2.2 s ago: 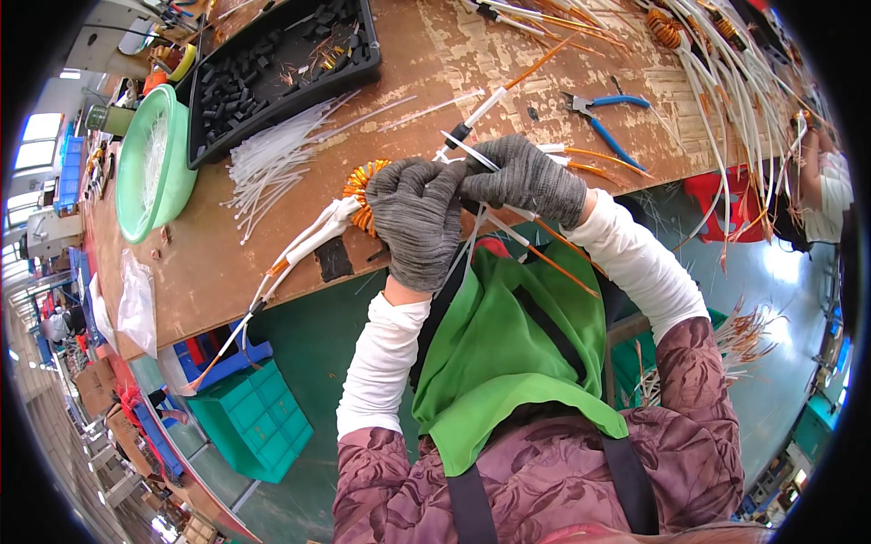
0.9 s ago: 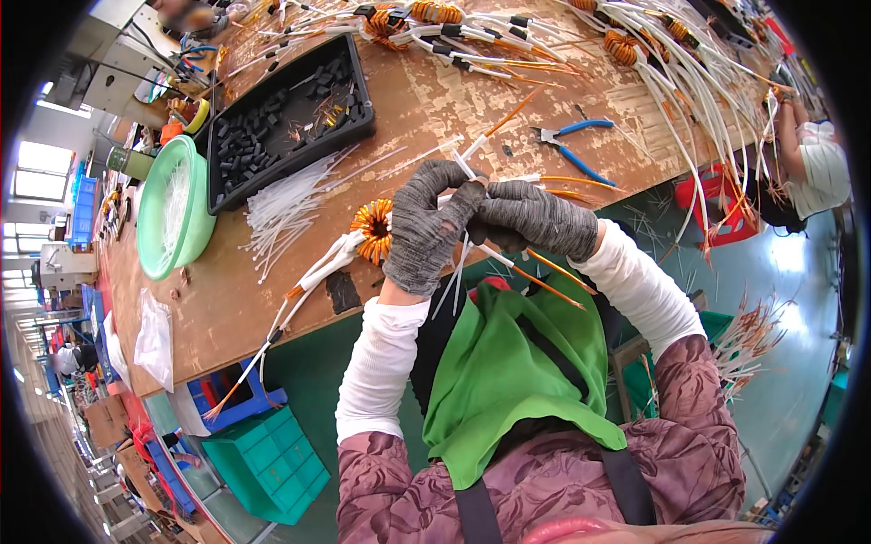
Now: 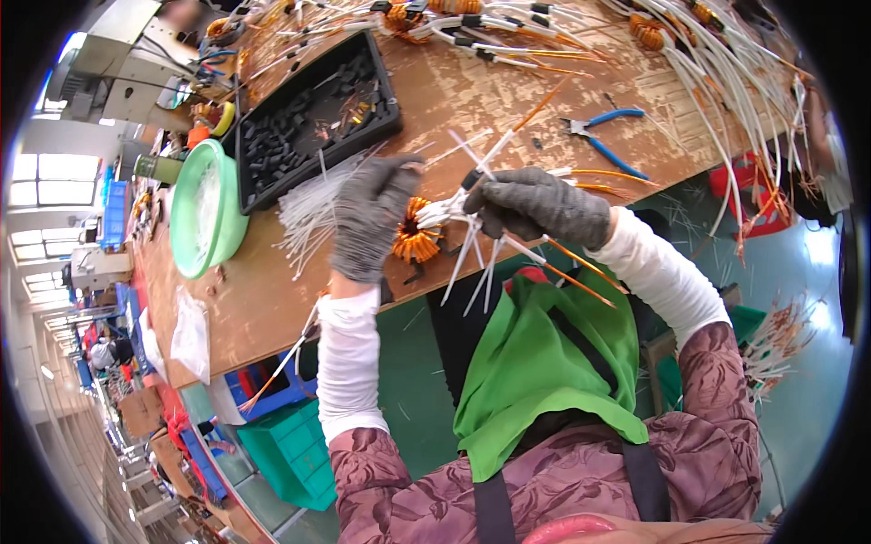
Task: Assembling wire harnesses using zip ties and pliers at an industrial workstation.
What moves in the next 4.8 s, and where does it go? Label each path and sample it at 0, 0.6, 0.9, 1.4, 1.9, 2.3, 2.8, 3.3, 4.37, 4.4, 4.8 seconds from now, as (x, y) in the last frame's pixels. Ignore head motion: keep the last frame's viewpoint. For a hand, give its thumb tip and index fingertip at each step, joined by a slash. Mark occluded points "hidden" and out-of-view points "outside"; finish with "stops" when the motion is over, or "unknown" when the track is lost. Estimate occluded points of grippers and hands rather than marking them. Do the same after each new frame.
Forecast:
white zip tie: (474, 156) (434, 133) (449, 143) (454, 159) (478, 174) (478, 169) (480, 207) (492, 204) hidden hidden hidden
left hand: (421, 172)/(420, 162) (424, 122)/(428, 127) (437, 129)/(443, 135) (445, 157)/(452, 152) (463, 172)/(460, 161) (485, 188)/(486, 174) (486, 197)/(488, 175) (425, 233)/(417, 191) (494, 203)/(497, 201) (487, 194)/(494, 198) (481, 165)/(488, 178)
right hand: (492, 187)/(477, 211) (522, 169)/(508, 163) (507, 164)/(495, 176) (497, 179)/(496, 188) (506, 181)/(495, 189) (500, 189)/(494, 194) (490, 261)/(496, 258) (518, 147)/(531, 126) (601, 152)/(604, 115) (606, 131)/(613, 85) (612, 142)/(605, 103)

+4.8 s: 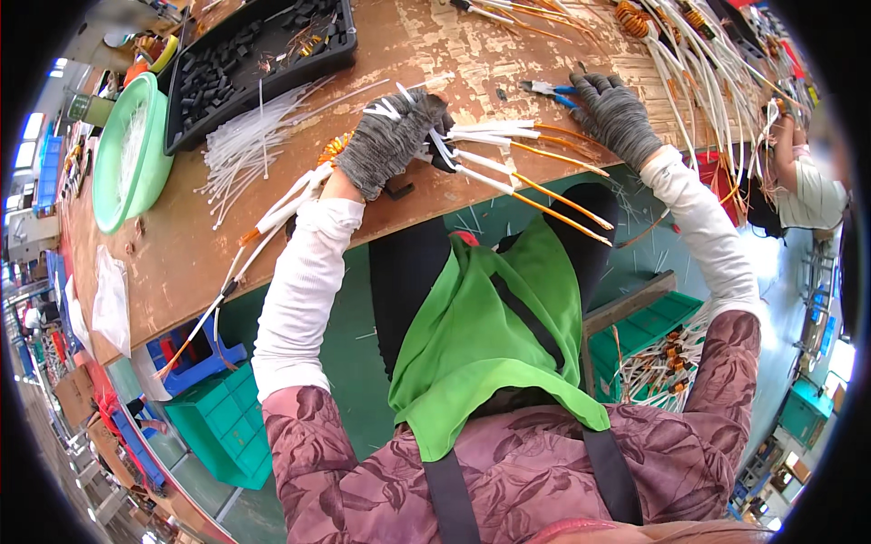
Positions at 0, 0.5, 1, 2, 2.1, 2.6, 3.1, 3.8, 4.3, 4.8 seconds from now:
blue-handled cutting pliers: (561, 94) (569, 90) (613, 65) (632, 71) (647, 60) (501, 120) (499, 122) (497, 99) (508, 118) (500, 136)
left hand: (444, 104)/(447, 122) (444, 92)/(447, 118) (449, 108)/(451, 131) (448, 103)/(454, 121) (448, 108)/(449, 121) (441, 95)/(446, 115) (439, 95)/(445, 115) (438, 97)/(447, 103) (429, 96)/(433, 108) (435, 88)/(443, 108)
right hand: (578, 111)/(578, 73) (598, 100)/(575, 90) (627, 68)/(628, 54) (625, 74)/(628, 53) (639, 63)/(638, 37) (532, 106)/(492, 74) (526, 107)/(491, 80) (537, 90)/(510, 56) (544, 105)/(512, 71) (534, 121)/(530, 105)

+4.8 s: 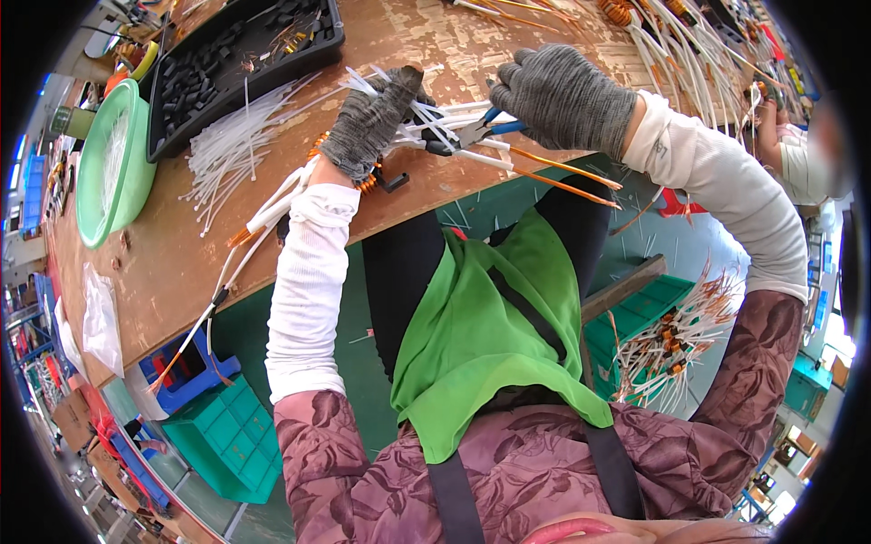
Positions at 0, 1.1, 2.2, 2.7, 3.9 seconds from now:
wire harness with orange coil and white leads: (354, 154) (354, 158) (365, 163) (374, 162) (349, 157)
blue-handled cutting pliers: (491, 124) (465, 126) (450, 101) (447, 100) (594, 57)
left hand: (422, 80)/(430, 100) (407, 70)/(420, 92) (360, 60)/(401, 83) (378, 58)/(410, 81) (335, 204)/(326, 145)
right hand: (523, 109)/(518, 93) (493, 116)/(496, 103) (478, 78)/(451, 58) (481, 89)/(461, 70) (628, 227)/(626, 204)

